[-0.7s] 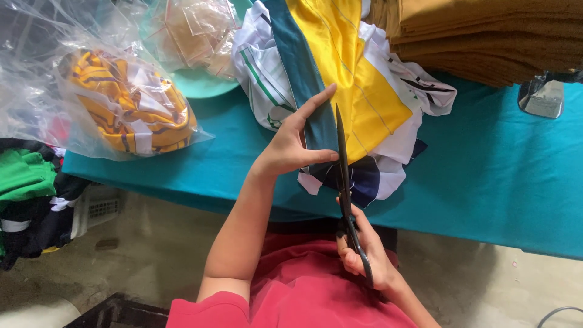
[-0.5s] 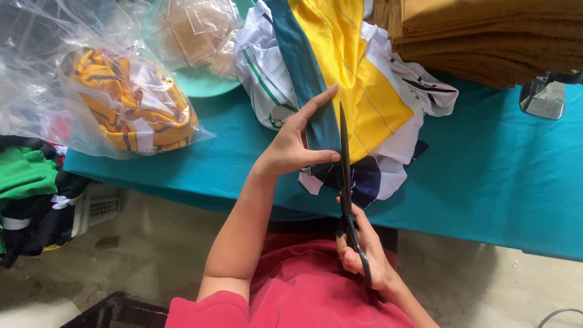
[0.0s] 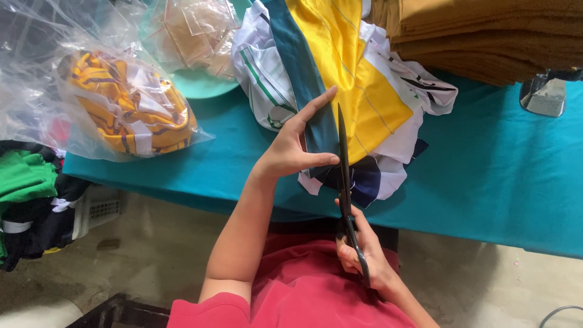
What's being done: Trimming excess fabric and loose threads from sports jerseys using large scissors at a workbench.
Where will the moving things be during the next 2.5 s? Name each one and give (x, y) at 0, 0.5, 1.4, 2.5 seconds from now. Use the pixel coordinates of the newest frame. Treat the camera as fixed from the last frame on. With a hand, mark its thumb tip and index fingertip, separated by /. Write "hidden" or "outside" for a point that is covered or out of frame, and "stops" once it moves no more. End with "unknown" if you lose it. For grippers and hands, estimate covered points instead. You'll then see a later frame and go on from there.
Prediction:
left hand: (340, 159)/(334, 92) (335, 143)/(336, 97) (337, 157)/(334, 96) (327, 126)/(332, 98)

